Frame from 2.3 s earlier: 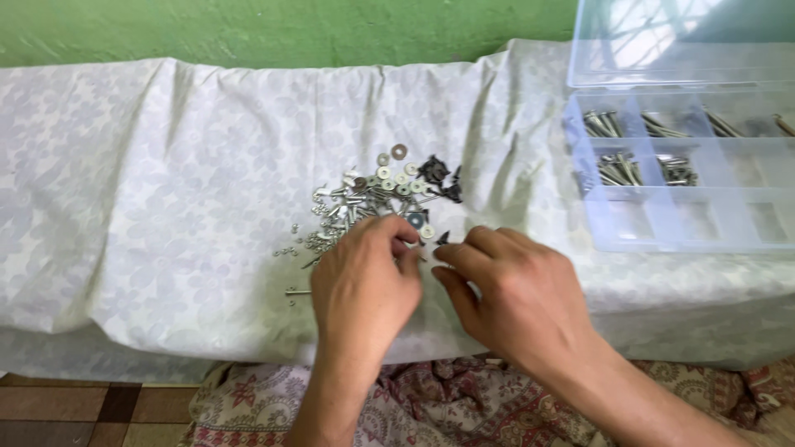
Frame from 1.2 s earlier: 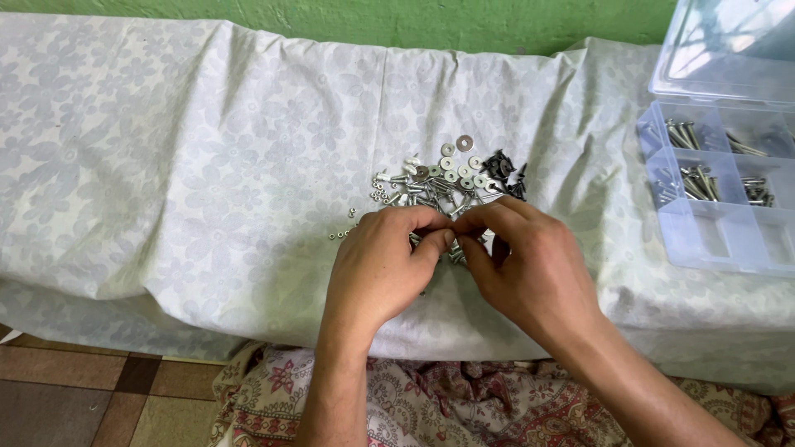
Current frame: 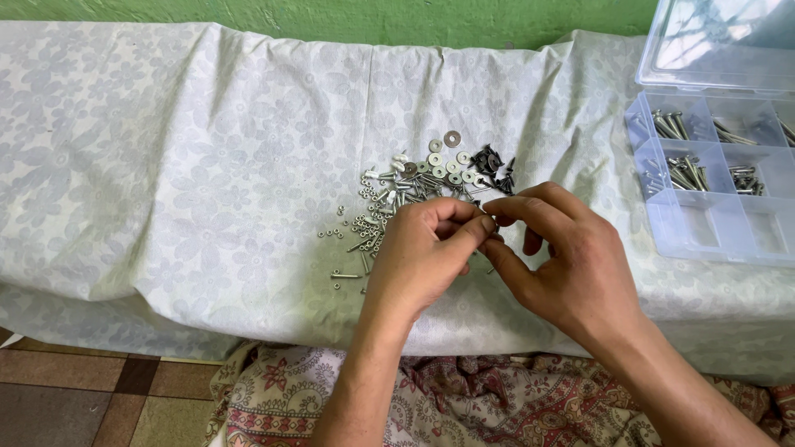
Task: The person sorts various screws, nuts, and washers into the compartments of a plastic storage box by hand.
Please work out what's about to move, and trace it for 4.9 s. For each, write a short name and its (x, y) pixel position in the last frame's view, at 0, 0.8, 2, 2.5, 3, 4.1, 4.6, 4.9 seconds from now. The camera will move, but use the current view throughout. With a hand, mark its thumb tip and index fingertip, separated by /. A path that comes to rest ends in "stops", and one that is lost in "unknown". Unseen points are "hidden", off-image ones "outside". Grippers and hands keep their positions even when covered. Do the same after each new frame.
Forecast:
small silver screw: (489, 223) (617, 226) hidden hidden hidden hidden hidden hidden
small silver screw: hidden hidden hidden hidden hidden (480, 191) (511, 210) (539, 215)
left hand: (491, 222)/(489, 227) (624, 231)/(602, 237) (583, 231)/(577, 215) (415, 194)/(409, 178) (378, 185)/(377, 178) (488, 209)/(489, 214) (512, 210)/(513, 210) (534, 205)/(539, 208)
right hand: (487, 244)/(491, 207) (617, 255)/(619, 215) (644, 206)/(644, 191) (429, 270)/(427, 253) (382, 278)/(378, 275) (488, 200)/(490, 189) (505, 235)/(514, 198) (535, 233)/(544, 198)

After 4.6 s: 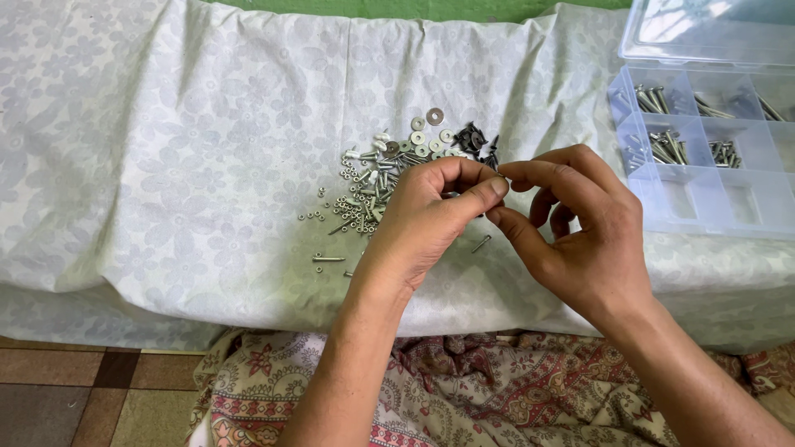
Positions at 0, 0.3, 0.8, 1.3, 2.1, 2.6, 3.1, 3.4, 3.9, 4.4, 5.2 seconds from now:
small silver screw: (502, 186) (531, 190) (661, 193) (707, 145) hidden hidden hidden hidden hidden hidden hidden
small silver screw: hidden hidden hidden hidden hidden hidden hidden hidden (420, 194) (413, 207) (423, 212)
left hand: (503, 186)/(504, 187) (526, 180)/(530, 184) (668, 200)/(650, 198) (729, 158)/(715, 151) (570, 204)/(558, 189) (396, 183)/(400, 179) (373, 185)/(382, 183) (371, 185)/(383, 182) (410, 195)/(413, 191) (420, 197)/(415, 205) (423, 201)/(427, 212)
right hand: (496, 212)/(506, 173) (527, 209)/(536, 172) (650, 221)/(664, 186) (703, 166)/(727, 137) (657, 172)/(650, 159) (425, 278)/(419, 263) (375, 259)/(390, 246) (379, 253)/(398, 258) (419, 212)/(428, 207) (411, 230)/(419, 190) (423, 234)/(433, 196)

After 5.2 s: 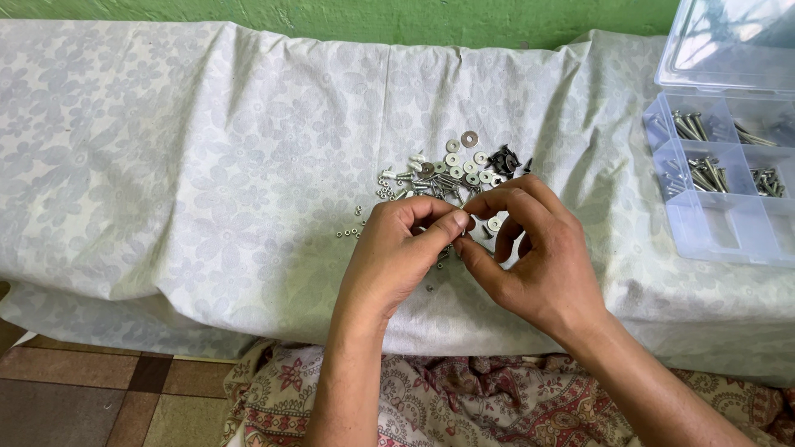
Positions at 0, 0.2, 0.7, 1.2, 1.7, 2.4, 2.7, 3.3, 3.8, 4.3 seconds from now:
small silver screw: (463, 227) (468, 228) (513, 230) (695, 201) (739, 162) hidden hidden hidden hidden hidden
short silver screw: (376, 292) (376, 292) (376, 292) (376, 292) (376, 292) (376, 292) (397, 271) (435, 232) (468, 198) hidden
left hand: (464, 217)/(466, 227) (469, 216)/(472, 228) (519, 224)/(506, 227) (710, 208)/(677, 211) (783, 177)/(738, 187) (520, 222)/(515, 216) (440, 186)/(438, 184) (414, 188)/(408, 189) (460, 202)/(464, 198) (478, 210)/(473, 209)
right hand: (464, 249)/(475, 212) (470, 249)/(481, 212) (513, 249)/(525, 212) (685, 229)/(709, 195) (748, 174)/(762, 153) (548, 257)/(541, 245) (417, 321)/(406, 300) (405, 276)/(409, 276) (470, 205)/(485, 184) (471, 235)/(480, 201)

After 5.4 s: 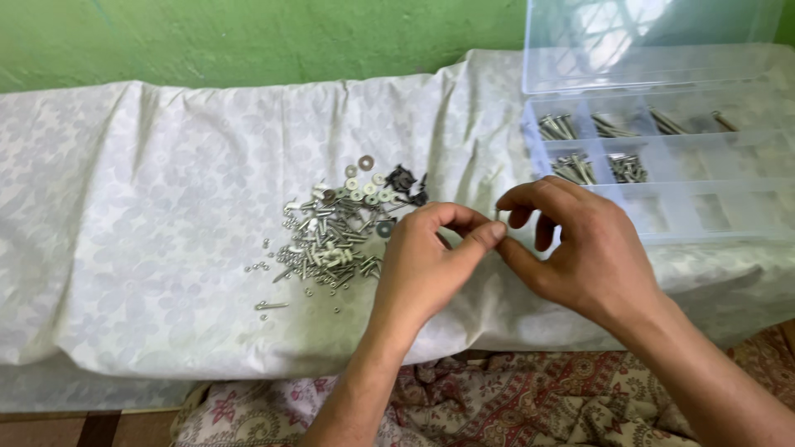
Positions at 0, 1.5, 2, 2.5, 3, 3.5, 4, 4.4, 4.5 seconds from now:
long silver screw: (271, 305) (271, 305) hidden hidden hidden (386, 226) (446, 247) (544, 212) (567, 200)
left hand: (500, 233)/(489, 233) (429, 225)/(434, 211) (333, 229)/(334, 212) (323, 224)/(326, 209) (334, 218)/(335, 212) (404, 229)/(404, 201) (450, 247)/(442, 197) (532, 230)/(515, 179) (542, 226)/(530, 176)
right hand: (499, 243)/(504, 208) (477, 246)/(476, 224) (343, 318)/(338, 310) (320, 327)/(333, 321) (352, 278)/(348, 260) (410, 241)/(424, 225) (454, 272)/(447, 232) (541, 242)/(542, 198) (562, 232)/(563, 188)

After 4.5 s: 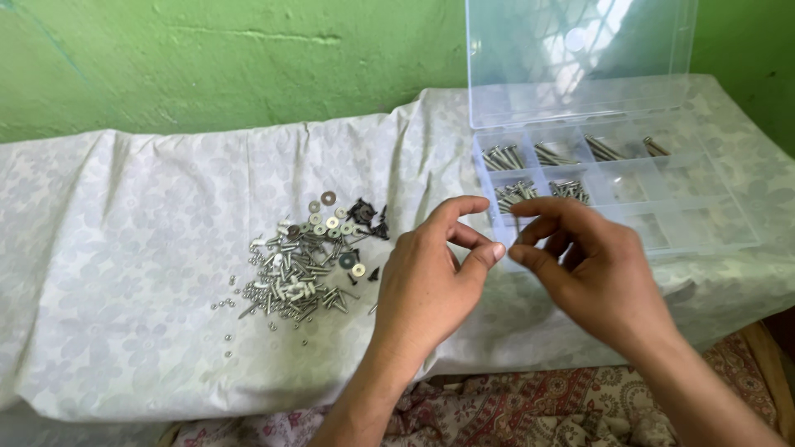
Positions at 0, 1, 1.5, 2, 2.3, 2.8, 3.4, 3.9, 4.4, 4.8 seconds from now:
long silver screw: (515, 226) (584, 173) (580, 175) (562, 194) (562, 195) (601, 182) (607, 190) (596, 210) stops
left hand: (496, 251)/(484, 205) (539, 252)/(552, 197) (508, 259)/(516, 205) (511, 262)/(517, 210) (514, 265)/(519, 211) (513, 267)/(517, 215) (478, 273)/(476, 226) (300, 257)/(297, 233) (257, 261)/(261, 242) (265, 264)/(265, 248)
right hand: (519, 255)/(517, 213) (573, 195)/(583, 157) (570, 199)/(579, 161) (579, 198)/(582, 159) (576, 199)/(584, 159) (598, 184)/(608, 152) (608, 185)/(623, 153) (405, 276)/(399, 252) (282, 319)/(275, 309) (293, 314)/(289, 301)

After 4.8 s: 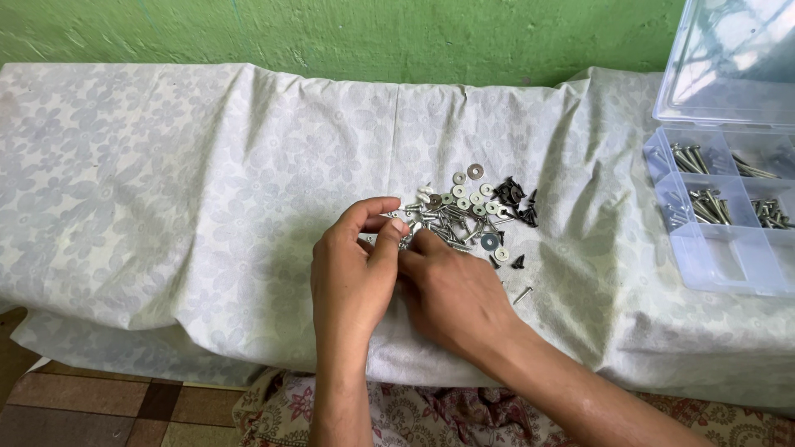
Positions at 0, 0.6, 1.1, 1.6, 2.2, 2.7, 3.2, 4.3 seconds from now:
silver screw: hidden (473, 240) (515, 245) (589, 249) (784, 194) hidden hidden hidden
left hand: (398, 225)/(395, 209) (465, 256)/(465, 249) (519, 253)/(516, 251) (591, 259)/(573, 259) (745, 237)/(767, 185) (758, 235)/(794, 190) (740, 249)/(774, 204) (562, 256)/(563, 221)
right hand: (407, 281)/(401, 267) (484, 244)/(478, 226) (523, 268)/(522, 228) (587, 276)/(600, 231) (788, 221)/(794, 168) (779, 219)/(763, 200) (741, 226)/(737, 216) (599, 242)/(595, 211)

